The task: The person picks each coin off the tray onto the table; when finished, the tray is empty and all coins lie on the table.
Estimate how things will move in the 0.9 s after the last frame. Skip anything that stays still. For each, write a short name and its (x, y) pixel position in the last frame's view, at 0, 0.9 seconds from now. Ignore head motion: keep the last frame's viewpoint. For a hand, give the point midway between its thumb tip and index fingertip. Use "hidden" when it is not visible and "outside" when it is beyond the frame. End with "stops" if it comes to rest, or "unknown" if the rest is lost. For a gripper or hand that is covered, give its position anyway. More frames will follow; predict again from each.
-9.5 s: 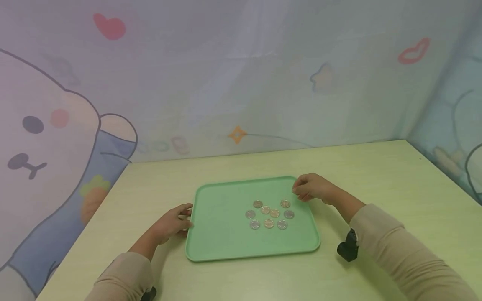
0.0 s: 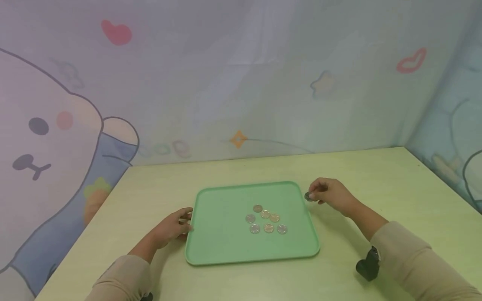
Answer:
silver coin: (310, 196) (344, 187)
right hand: (304, 192) (335, 183)

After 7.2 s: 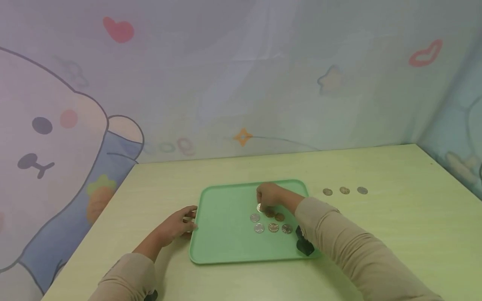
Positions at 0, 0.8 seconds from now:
dark brass coin: (261, 207) (266, 190)
right hand: (258, 204) (263, 186)

